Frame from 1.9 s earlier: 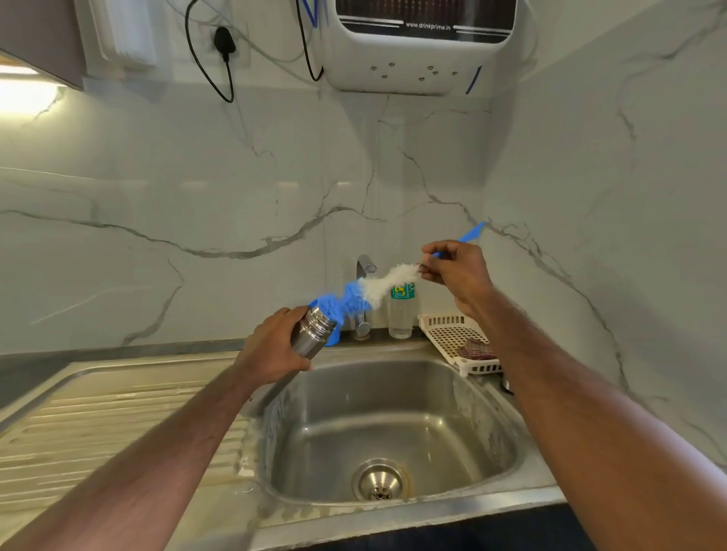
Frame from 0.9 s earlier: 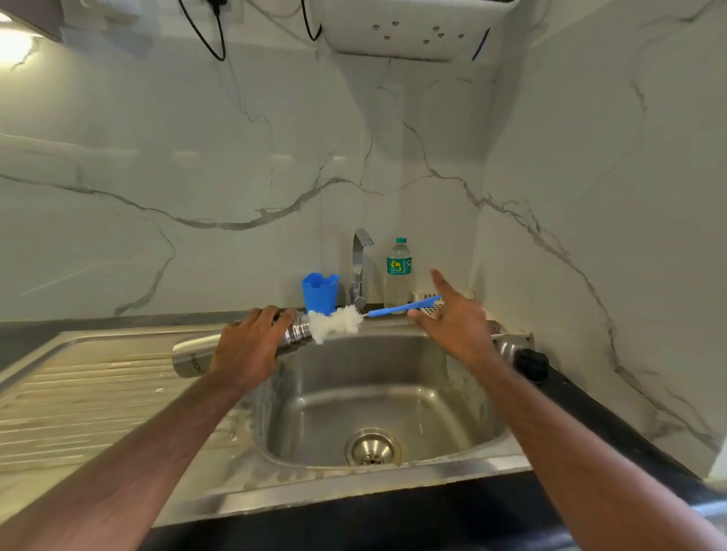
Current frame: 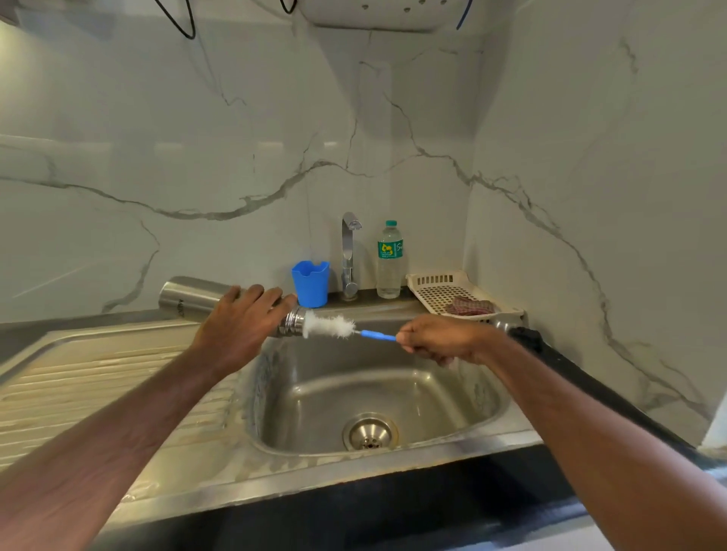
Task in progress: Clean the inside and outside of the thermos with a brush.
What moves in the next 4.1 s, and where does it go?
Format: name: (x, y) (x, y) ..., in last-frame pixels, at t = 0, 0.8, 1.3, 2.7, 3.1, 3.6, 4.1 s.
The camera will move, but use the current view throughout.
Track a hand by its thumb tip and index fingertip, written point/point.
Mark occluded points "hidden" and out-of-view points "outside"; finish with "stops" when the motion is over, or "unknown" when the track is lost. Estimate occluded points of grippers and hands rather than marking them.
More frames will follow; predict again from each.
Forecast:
stainless steel thermos: (231, 309) (282, 332) (283, 326) (269, 329) (274, 332) (266, 329) (265, 328)
left hand: (237, 335)/(278, 303) (298, 359)/(323, 321) (283, 368)/(295, 316) (264, 356)/(281, 315) (270, 359)/(286, 316) (265, 356)/(275, 313) (260, 352)/(277, 312)
right hand: (399, 338)/(412, 352) (368, 339)/(369, 338) (370, 333)/(370, 340) (369, 333)/(366, 323) (362, 333)/(359, 325) (380, 331)/(376, 326) (369, 334)/(370, 346)

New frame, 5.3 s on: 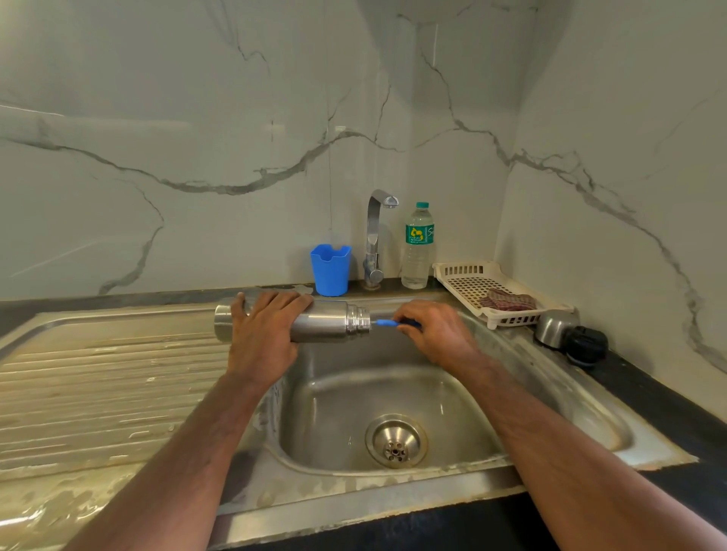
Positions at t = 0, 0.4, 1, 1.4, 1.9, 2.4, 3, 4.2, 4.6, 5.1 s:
stainless steel thermos: (292, 322) (298, 322) (285, 318) (287, 318) (299, 322) (288, 315) (296, 320) (279, 314) (292, 321) (290, 317)
blue and white bottle brush: (377, 323) (381, 323) (370, 331) (376, 326) (383, 326) (375, 314) (378, 316) (372, 310) (376, 315) (380, 307)
left hand: (291, 347)/(307, 301) (296, 347)/(311, 300) (278, 346)/(298, 301) (285, 346)/(301, 301) (292, 349)/(312, 302) (286, 345)/(298, 296) (295, 345)/(304, 297) (282, 342)/(290, 294) (297, 347)/(302, 298) (298, 343)/(298, 291)
right hand: (399, 327)/(393, 321) (399, 330)/(394, 325) (403, 334)/(401, 350) (409, 325)/(401, 326) (395, 329)/(393, 327) (408, 320)/(404, 315) (401, 320)/(398, 316) (415, 315)/(400, 304) (400, 315)/(391, 308) (420, 307)/(416, 304)

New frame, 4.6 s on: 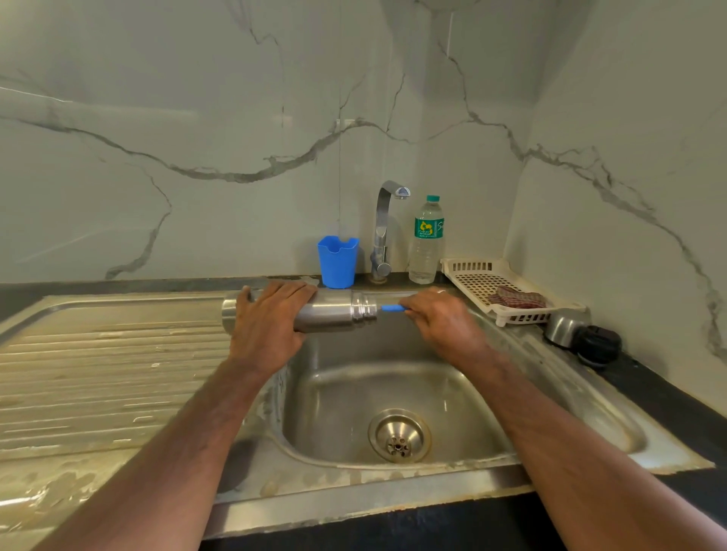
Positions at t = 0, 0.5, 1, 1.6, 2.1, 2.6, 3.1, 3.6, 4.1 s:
stainless steel thermos: (299, 311) (296, 307) (307, 312) (295, 309) (305, 307) (294, 297) (296, 304) (305, 296) (299, 296)
left hand: (303, 338)/(309, 288) (304, 334)/(305, 281) (314, 338)/(319, 286) (294, 333)/(309, 288) (299, 335)/(321, 289) (288, 327)/(311, 282) (301, 332)/(308, 282) (301, 321)/(321, 279) (294, 323)/(316, 280)
right hand: (408, 309)/(399, 302) (429, 301)/(425, 298) (410, 307)/(407, 308) (402, 318)/(411, 331) (406, 316)/(402, 314) (406, 312)/(410, 322) (404, 293)/(401, 280) (393, 314)/(399, 334) (388, 314)/(390, 324)

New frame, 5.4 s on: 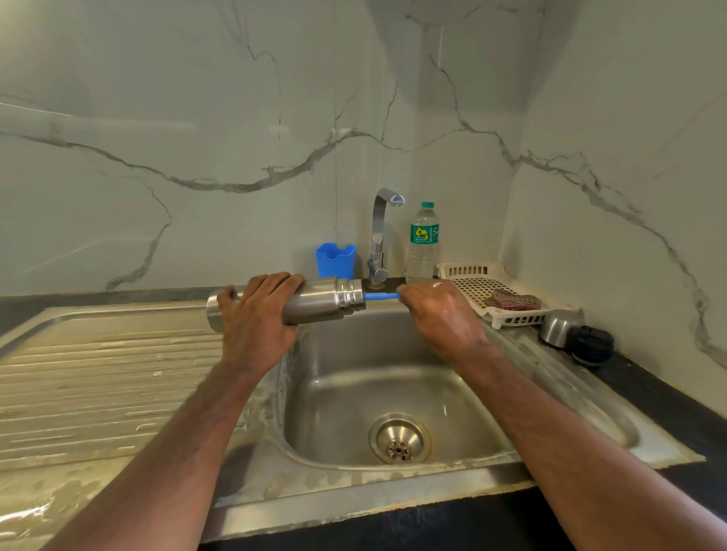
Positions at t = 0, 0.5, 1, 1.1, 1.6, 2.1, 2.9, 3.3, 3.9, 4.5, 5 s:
stainless steel thermos: (285, 303) (286, 298) (287, 303) (284, 304) (287, 308) (294, 306) (290, 309) (273, 298) (271, 301) (265, 307) (267, 294)
blue and white bottle brush: (373, 296) (369, 326) (376, 297) (373, 299) (371, 295) (374, 296) (366, 299) (371, 309) (372, 314) (368, 297) (376, 306)
left hand: (291, 328)/(298, 281) (281, 318)/(302, 282) (292, 329)/(299, 282) (289, 331)/(299, 283) (294, 332)/(302, 284) (297, 334)/(307, 283) (291, 336)/(304, 289) (268, 321)/(290, 280) (269, 325)/(290, 283) (268, 334)/(279, 283) (262, 319)/(283, 274)
right hand: (410, 304)/(405, 299) (383, 328)/(388, 355) (407, 296)/(407, 290) (399, 297)/(401, 295) (390, 291)/(395, 286) (394, 291)/(403, 287) (380, 297)/(384, 289) (401, 309)/(419, 327) (401, 311)/(417, 335) (404, 292)/(418, 289) (405, 305)/(430, 320)

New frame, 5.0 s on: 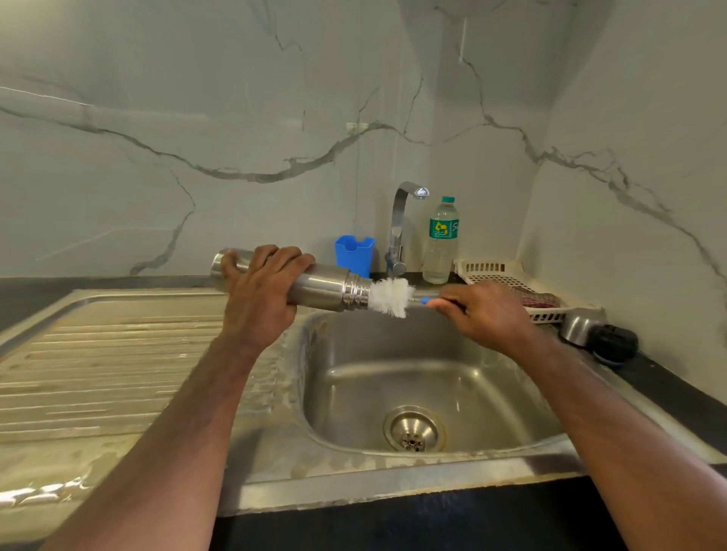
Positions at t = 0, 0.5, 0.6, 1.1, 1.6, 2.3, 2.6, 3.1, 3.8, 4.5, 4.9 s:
stainless steel thermos: (291, 282) (261, 281) (262, 283) (252, 291) (269, 269) (332, 296) (311, 296) (313, 293) (279, 283) (293, 279) (303, 275)
blue and white bottle brush: (398, 298) (406, 304) (414, 309) (412, 316) (415, 276) (403, 263) (401, 264) (404, 259) (407, 272) (416, 267) (404, 269)
left hand: (285, 306)/(307, 263) (261, 309)/(283, 263) (259, 311)/(280, 266) (248, 321)/(272, 276) (289, 295)/(266, 243) (355, 289)/(330, 267) (335, 282)/(309, 264) (335, 287)/(308, 257) (306, 287)/(272, 247) (310, 271)/(294, 247) (312, 271)/(305, 251)
right hand: (428, 297)/(451, 313) (443, 301)/(460, 325) (454, 306)/(469, 335) (454, 311)/(477, 338) (456, 300)/(449, 316) (431, 291)/(426, 300) (428, 297)/(420, 306) (433, 289)/(434, 299) (438, 294)/(440, 305) (444, 291)/(441, 304) (432, 297)/(435, 319)

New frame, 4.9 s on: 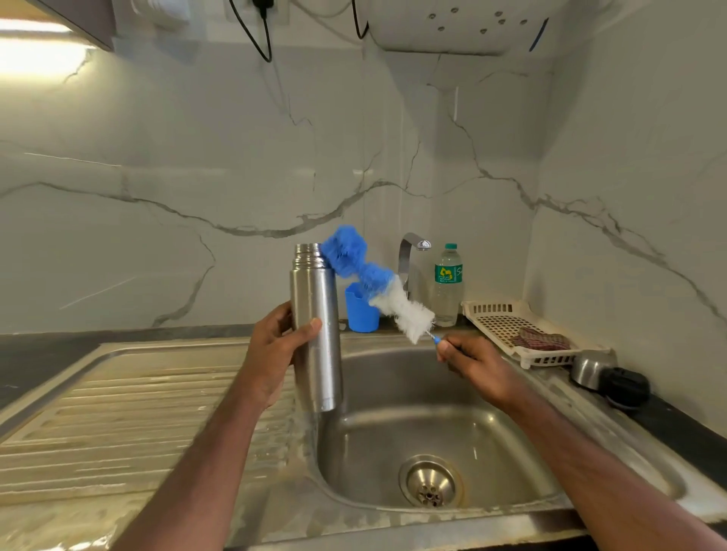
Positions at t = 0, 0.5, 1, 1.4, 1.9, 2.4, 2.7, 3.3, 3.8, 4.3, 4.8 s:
stainless steel thermos: (316, 328) (320, 332) (313, 335) (296, 319) (307, 314) (323, 319) (300, 311) (344, 338) (340, 331) (321, 325) (321, 329)
blue and white bottle brush: (411, 318) (416, 324) (413, 326) (396, 345) (378, 335) (370, 323) (385, 346) (382, 323) (389, 333) (392, 354) (394, 359)
left hand: (324, 325)/(317, 305) (337, 340)/(320, 296) (327, 335)/(315, 300) (293, 310)/(293, 309) (306, 309)/(301, 300) (323, 313)/(317, 299) (301, 306)/(302, 294) (333, 324)/(341, 318) (335, 318)/(339, 315) (306, 310)/(321, 308) (318, 318)/(319, 322)
right hand: (439, 344)/(443, 366) (450, 346)/(455, 370) (447, 348)/(445, 373) (429, 366)/(427, 385) (401, 364)/(409, 383) (389, 353)/(386, 381) (412, 362)/(421, 387) (395, 353)/(407, 379) (406, 358)/(414, 383) (415, 375)/(428, 395) (420, 378)/(436, 399)

